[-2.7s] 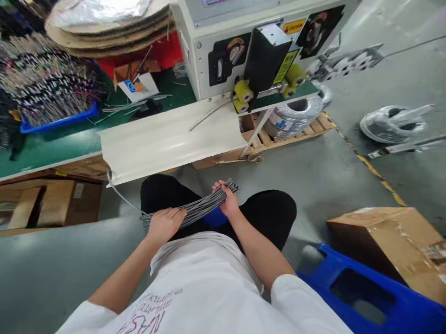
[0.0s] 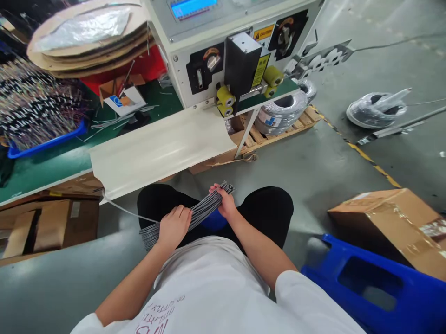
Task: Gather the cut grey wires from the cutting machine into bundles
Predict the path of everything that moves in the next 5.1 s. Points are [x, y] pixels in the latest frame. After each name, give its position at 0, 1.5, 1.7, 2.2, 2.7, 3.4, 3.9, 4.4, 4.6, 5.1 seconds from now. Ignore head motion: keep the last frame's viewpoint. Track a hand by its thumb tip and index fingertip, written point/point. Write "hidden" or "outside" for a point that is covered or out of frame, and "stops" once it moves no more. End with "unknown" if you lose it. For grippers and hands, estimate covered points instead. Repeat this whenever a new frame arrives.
bundle of grey wires: [195, 214] [187, 222] [188, 220] stops
single grey wire: hidden [152, 156] [152, 156] [165, 168] [127, 219] hidden hidden hidden hidden hidden
single grey wire: hidden hidden hidden hidden hidden [149, 158] [149, 158] [149, 158] [153, 155] [162, 165]
left hand: [190, 214]/[188, 215] [173, 202]/[174, 198] [180, 172]/[176, 160] [180, 172]/[173, 159] [178, 221]/[178, 220] [177, 223]/[174, 218] [155, 231]/[156, 222] [174, 177]/[175, 163] [180, 158]/[172, 140] [171, 173]/[165, 162]

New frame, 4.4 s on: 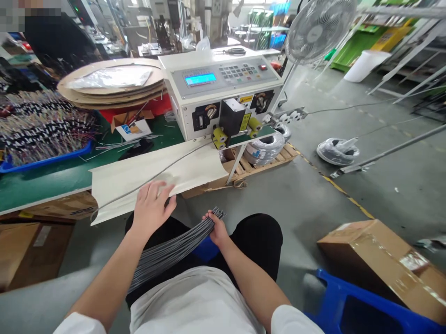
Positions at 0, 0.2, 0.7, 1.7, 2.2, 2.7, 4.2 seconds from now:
bundle of grey wires: [176, 249] [177, 247] [178, 245] [181, 243] [173, 249] [175, 249] [187, 241]
single grey wire: [153, 178] [156, 178] [161, 187] [111, 246] hidden hidden hidden
left hand: [171, 199]/[173, 186] [178, 182]/[173, 165] [168, 195]/[163, 185] [171, 250]/[168, 248] [137, 255]/[136, 252] unknown

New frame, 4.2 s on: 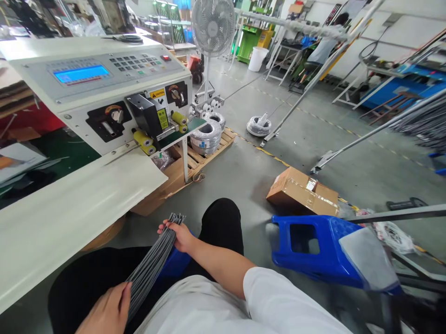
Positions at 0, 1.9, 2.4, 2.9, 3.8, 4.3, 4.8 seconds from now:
bundle of grey wires: [150, 266] [146, 274] [144, 273] [152, 261] [146, 268] [138, 282] [133, 285]
left hand: [126, 297]/[128, 286] [105, 210]/[85, 194] unknown

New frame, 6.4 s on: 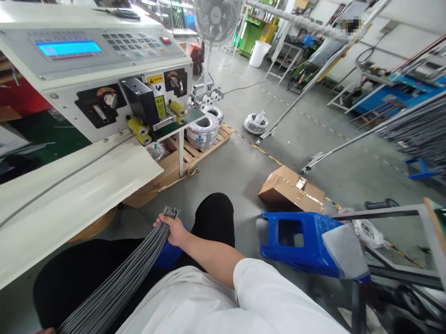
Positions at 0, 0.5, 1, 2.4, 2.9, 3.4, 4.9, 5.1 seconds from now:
bundle of grey wires: [125, 280] [128, 275] [134, 269] [130, 271] [132, 270] [134, 267] [138, 256] [137, 260]
single grey wire: [66, 177] [66, 177] [72, 207] hidden hidden hidden hidden hidden
single grey wire: hidden hidden hidden [73, 181] [73, 181] [73, 181] [80, 275] [88, 277]

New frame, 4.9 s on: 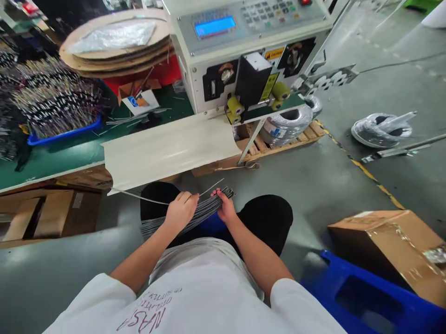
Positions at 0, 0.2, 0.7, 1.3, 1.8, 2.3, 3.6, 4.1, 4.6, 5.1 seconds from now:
bundle of grey wires: [194, 213] [193, 216] [191, 218] [187, 220] [187, 220] [188, 218] [242, 229] [254, 164] [61, 125] outside
single grey wire: hidden [164, 154] [164, 154] [164, 154] [164, 154] [172, 170] hidden hidden hidden hidden
left hand: [195, 201]/[198, 196] [201, 207]/[203, 203] [171, 215]/[167, 204] [163, 214]/[165, 210] [202, 147]/[199, 127] [186, 174]/[185, 164] [217, 251]/[224, 246] [254, 172]/[265, 174] unknown
right hand: [218, 193]/[218, 191] [219, 193]/[218, 191] [220, 193]/[221, 192] [220, 193]/[219, 192] [221, 192]/[220, 192] [220, 191]/[219, 191] [232, 238]/[225, 229] unknown

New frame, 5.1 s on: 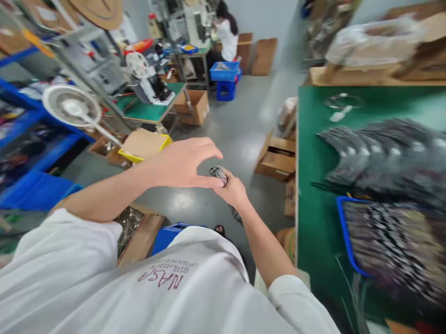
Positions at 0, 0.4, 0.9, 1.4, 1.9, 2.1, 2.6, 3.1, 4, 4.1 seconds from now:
bundle of grey wires: [224, 187] [222, 184] [191, 176] [175, 146] [183, 148] [184, 146] [200, 133] [204, 85] [194, 150] [198, 144]
left hand: [215, 181]/[217, 164] [200, 192]/[201, 190] [184, 180]/[182, 180] [178, 154]/[179, 151] [161, 179]/[164, 181] [168, 184]/[171, 185] [173, 154]/[175, 155] [173, 125]/[178, 121] [171, 160]/[174, 158] [172, 153]/[175, 151]
right hand: [216, 188]/[218, 173] [196, 189]/[198, 170] [196, 178]/[196, 177] [174, 143]/[172, 146] [179, 144]/[181, 144] [183, 140]/[184, 140] [199, 118]/[202, 120] [185, 112]/[187, 111] [196, 131]/[199, 130] [199, 124]/[202, 124]

